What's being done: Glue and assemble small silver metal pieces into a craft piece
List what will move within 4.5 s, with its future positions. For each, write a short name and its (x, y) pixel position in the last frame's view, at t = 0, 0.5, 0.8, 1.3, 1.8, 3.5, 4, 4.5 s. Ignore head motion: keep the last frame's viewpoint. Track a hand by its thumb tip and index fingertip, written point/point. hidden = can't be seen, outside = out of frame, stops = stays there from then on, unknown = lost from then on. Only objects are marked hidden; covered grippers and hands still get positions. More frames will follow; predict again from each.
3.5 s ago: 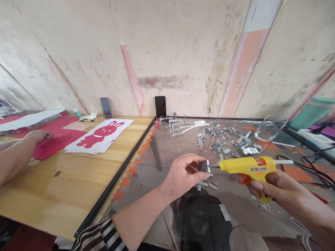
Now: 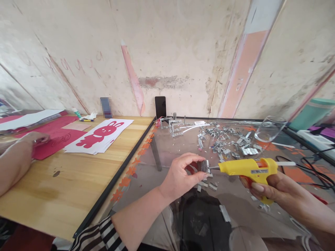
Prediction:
yellow hot glue gun: (252, 170) (253, 171) (252, 171) (253, 170) hidden (292, 150) (282, 159) (274, 167)
panel of joined silver strips: (204, 166) (203, 165) (203, 165) (204, 167) (205, 168) (205, 168) (208, 170) (214, 195)
left hand: (209, 175)/(206, 162) (208, 174)/(205, 161) (208, 175)/(205, 161) (209, 177)/(208, 163) (210, 177)/(208, 164) (208, 176)/(207, 164) (211, 179)/(212, 167) (219, 208)/(222, 194)

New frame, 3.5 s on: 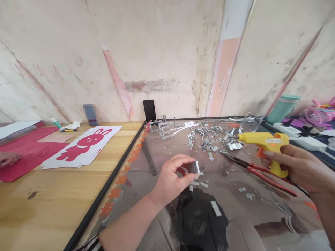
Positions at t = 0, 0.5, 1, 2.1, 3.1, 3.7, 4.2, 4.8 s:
yellow hot glue gun: (267, 142) (260, 151) (254, 159) (259, 160) stops
panel of joined silver strips: (194, 167) (197, 170) (205, 193) (205, 206) stops
left hand: (197, 175)/(196, 163) (200, 178)/(200, 166) (210, 205)/(212, 191) (211, 220)/(205, 202) (212, 219)/(207, 204) (209, 212)/(206, 206) (209, 211)/(206, 208) (212, 219)/(205, 196)

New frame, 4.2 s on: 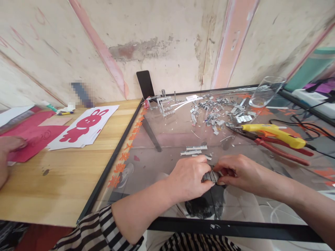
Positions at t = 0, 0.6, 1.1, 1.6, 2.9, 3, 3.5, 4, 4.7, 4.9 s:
left hand: (211, 181)/(208, 178) (215, 188)/(208, 168) (213, 183)/(208, 174) (213, 182)/(210, 177) (204, 182)/(201, 175) (205, 182)/(203, 175) (207, 182)/(203, 177) (209, 182)/(204, 177) (211, 185)/(202, 179) (211, 185)/(202, 179)

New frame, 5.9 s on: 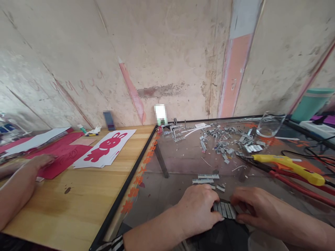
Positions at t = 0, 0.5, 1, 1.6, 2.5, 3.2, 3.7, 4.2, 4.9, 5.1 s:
left hand: (224, 221)/(218, 209) (224, 220)/(218, 209) (225, 220)/(218, 210) (224, 220)/(217, 210) (225, 221)/(218, 210) (225, 220)/(218, 210) (226, 220)/(218, 211) (228, 227)/(222, 206) (221, 219)/(220, 209) (220, 217)/(220, 209)

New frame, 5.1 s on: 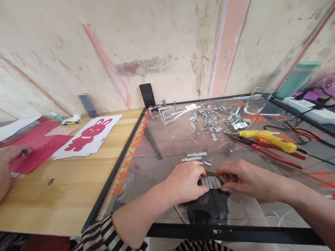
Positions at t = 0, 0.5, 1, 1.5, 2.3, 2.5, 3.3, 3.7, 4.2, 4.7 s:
long silver metal strip: (192, 158) (192, 158) (193, 159) (195, 155) (189, 151) (192, 153) (190, 148) (189, 157) (186, 165) (186, 167)
left hand: (205, 188)/(206, 181) (189, 154)/(192, 154) (182, 160)/(184, 157) (186, 158)/(188, 156) (182, 154)/(185, 153) (182, 155)/(186, 154) (186, 141)/(186, 143) (188, 140)/(189, 145) (197, 153)/(193, 153) (194, 158)/(193, 156)
right hand: (223, 186)/(219, 183) (221, 178)/(217, 173) (221, 160)/(219, 163) (216, 162)/(212, 162) (200, 162)/(195, 163) (211, 154)/(205, 157) (219, 149)/(211, 149) (202, 153)/(192, 149) (208, 153)/(201, 152) (210, 155)/(201, 155)

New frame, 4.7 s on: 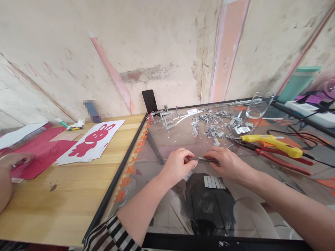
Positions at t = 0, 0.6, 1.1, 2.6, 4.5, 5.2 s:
yellow hot glue gun: (270, 141) (270, 141) (270, 141) (270, 141) hidden (229, 141)
long silver metal strip: (189, 173) (195, 167) (195, 165) (198, 173) (195, 168) (195, 167)
left hand: (197, 163)/(196, 162) (192, 170)/(193, 169) (198, 170)/(197, 166) (197, 166)/(200, 162) (193, 166)/(194, 170) (193, 169)/(192, 170)
right hand: (213, 161)/(204, 161) (211, 161)/(206, 163) (211, 160)/(206, 162) (216, 150)/(212, 149) unknown

